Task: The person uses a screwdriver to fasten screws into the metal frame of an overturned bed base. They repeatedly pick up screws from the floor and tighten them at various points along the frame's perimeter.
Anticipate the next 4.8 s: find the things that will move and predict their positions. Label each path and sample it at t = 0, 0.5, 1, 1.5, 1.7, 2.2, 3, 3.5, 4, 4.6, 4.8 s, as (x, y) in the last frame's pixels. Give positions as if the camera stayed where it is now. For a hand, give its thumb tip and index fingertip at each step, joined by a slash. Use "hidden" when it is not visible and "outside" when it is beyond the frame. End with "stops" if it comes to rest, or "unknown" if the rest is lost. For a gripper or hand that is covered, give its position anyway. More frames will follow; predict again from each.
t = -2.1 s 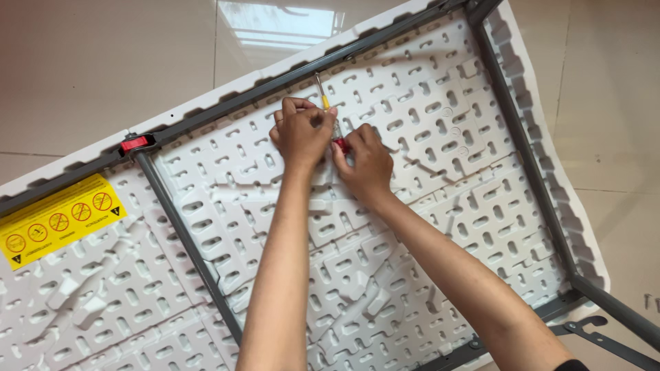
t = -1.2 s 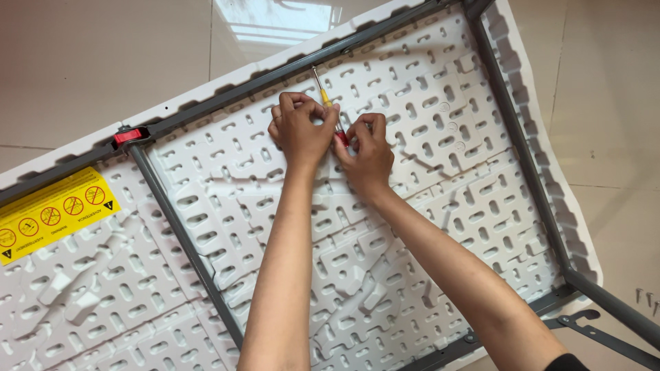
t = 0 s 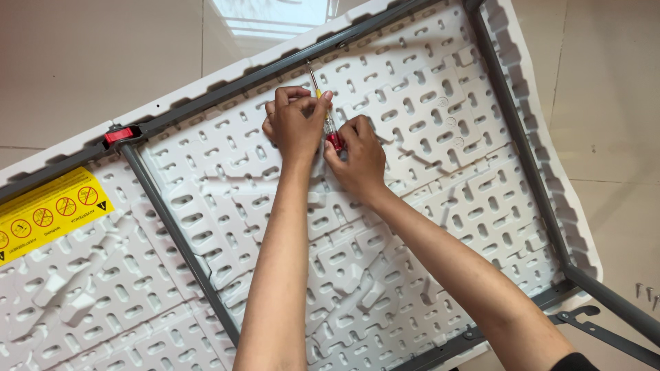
left hand: (332, 98)/(324, 109) (332, 95)/(322, 109) (336, 99)/(324, 118) (338, 102)/(324, 118) (336, 103)/(325, 117) (338, 106)/(321, 123) (334, 101)/(326, 110) (333, 97)/(323, 113) (339, 96)/(324, 111) (334, 97)/(326, 113) (329, 96)/(327, 106)
right hand: (327, 144)/(340, 141) (327, 145)/(339, 143) (332, 137)/(346, 128) (338, 134)/(355, 128) (331, 138)/(349, 121) (333, 137)/(344, 128) (330, 143)/(345, 133) (338, 134)/(347, 126) (339, 134)/(348, 126) (337, 135)/(347, 128) (338, 130)/(344, 132)

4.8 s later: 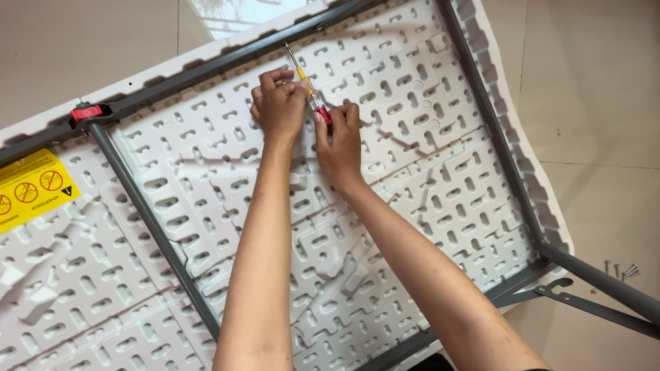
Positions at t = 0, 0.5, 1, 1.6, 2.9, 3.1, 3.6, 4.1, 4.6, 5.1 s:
red-handled screwdriver with yellow collar: (307, 86) (309, 88) (309, 90) (312, 88) (320, 90) (329, 89) (429, 46) (443, 25) stops
small silver screw: (287, 45) (290, 47) (287, 51) (290, 49) (280, 56) (285, 67) stops
left hand: (308, 83)/(306, 95) (313, 89)/(306, 97) (296, 71)/(287, 48) (287, 72)/(287, 52) (296, 87)/(293, 69) (300, 97)/(284, 63) (360, 116)/(342, 80) (356, 114)/(342, 78) (354, 115)/(342, 80) (352, 119)/(341, 83)
right hand: (317, 116)/(324, 118) (318, 119)/(325, 119) (318, 116)/(329, 115) (318, 116)/(332, 110) (332, 114)/(336, 95) (340, 115)/(344, 95) (437, 69)/(439, 56) (452, 51)/(452, 43) stops

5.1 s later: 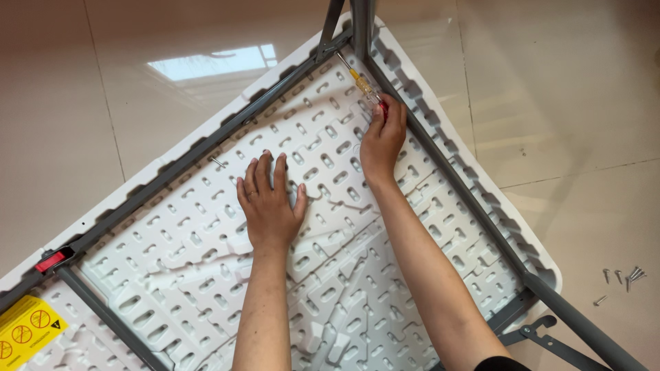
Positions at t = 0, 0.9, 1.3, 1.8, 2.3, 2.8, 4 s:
left hand: (301, 187)/(281, 158) (300, 192)/(280, 163) (298, 192)/(280, 162) (360, 93)/(354, 102) (362, 88)/(359, 95) (361, 86)/(359, 99) (367, 90)/(359, 110)
right hand: (380, 105)/(379, 96) (379, 108)/(376, 105) (378, 109)/(376, 108) (381, 115)/(384, 102) (380, 116)/(382, 105) (378, 114)/(381, 101) (371, 120)/(387, 117)

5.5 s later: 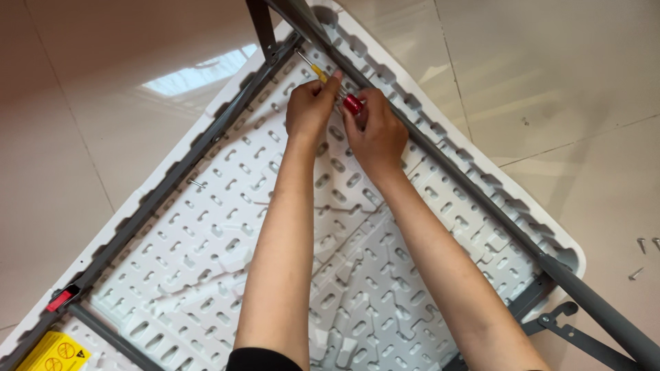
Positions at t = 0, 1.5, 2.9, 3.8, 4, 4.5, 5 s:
left hand: (340, 73)/(334, 107) (336, 75)/(333, 104) (327, 74)/(328, 104) (335, 76)/(327, 107) (339, 75)/(327, 108) (330, 78)/(325, 108) (326, 72)/(326, 106)
right hand: (346, 110)/(362, 103) (340, 105)/(356, 116) (342, 104)/(354, 109) (342, 107)/(354, 114) (345, 107)/(357, 108) stops

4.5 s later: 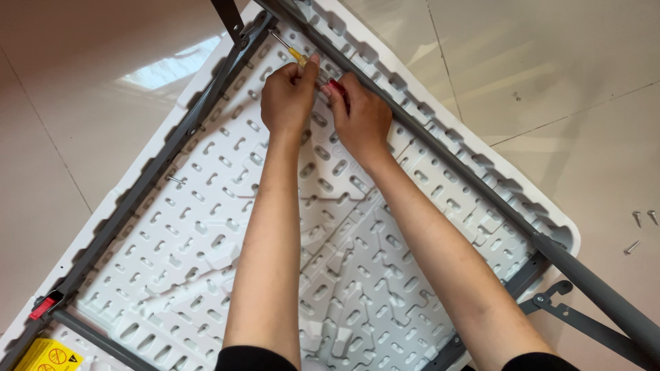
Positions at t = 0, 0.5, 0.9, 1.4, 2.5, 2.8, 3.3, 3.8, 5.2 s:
left hand: (314, 58)/(310, 92) (309, 53)/(312, 90) (314, 54)/(314, 88) (313, 50)/(312, 86) (324, 55)/(325, 87) (327, 56)/(322, 88) (330, 50)/(323, 89) (321, 56)/(320, 91) (316, 48)/(310, 86)
right hand: (324, 86)/(339, 92) (320, 92)/(341, 88) (331, 87)/(344, 88) (324, 88)/(342, 95) (335, 88)/(350, 89) (338, 87)/(350, 83) (346, 83)/(351, 78) (336, 85)/(348, 91) (326, 98)/(344, 88)

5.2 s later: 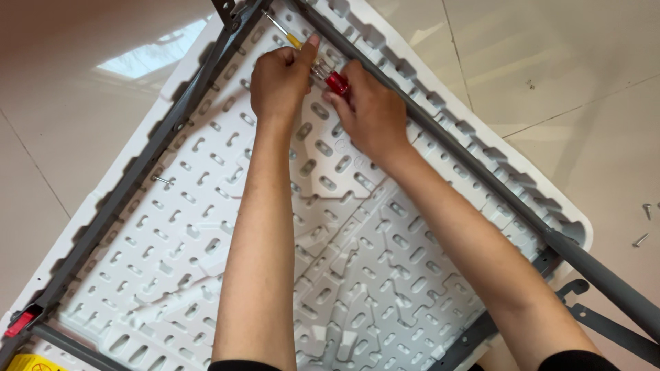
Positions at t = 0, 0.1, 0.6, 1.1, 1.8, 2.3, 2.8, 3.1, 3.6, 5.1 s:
left hand: (316, 40)/(309, 81) (316, 42)/(310, 81) (321, 45)/(307, 84) (325, 47)/(308, 84) (323, 50)/(311, 83) (323, 46)/(315, 82) (326, 46)/(319, 82) (313, 47)/(311, 83) (333, 49)/(322, 82) (326, 58)/(318, 84)
right hand: (326, 94)/(346, 85) (329, 93)/(348, 94) (331, 98)/(345, 89) (321, 91)/(336, 94) (331, 86)/(343, 85) (330, 97)/(350, 89) (335, 85)/(352, 76) (325, 84)/(344, 85) (335, 85)/(343, 75) (330, 91)/(345, 84)

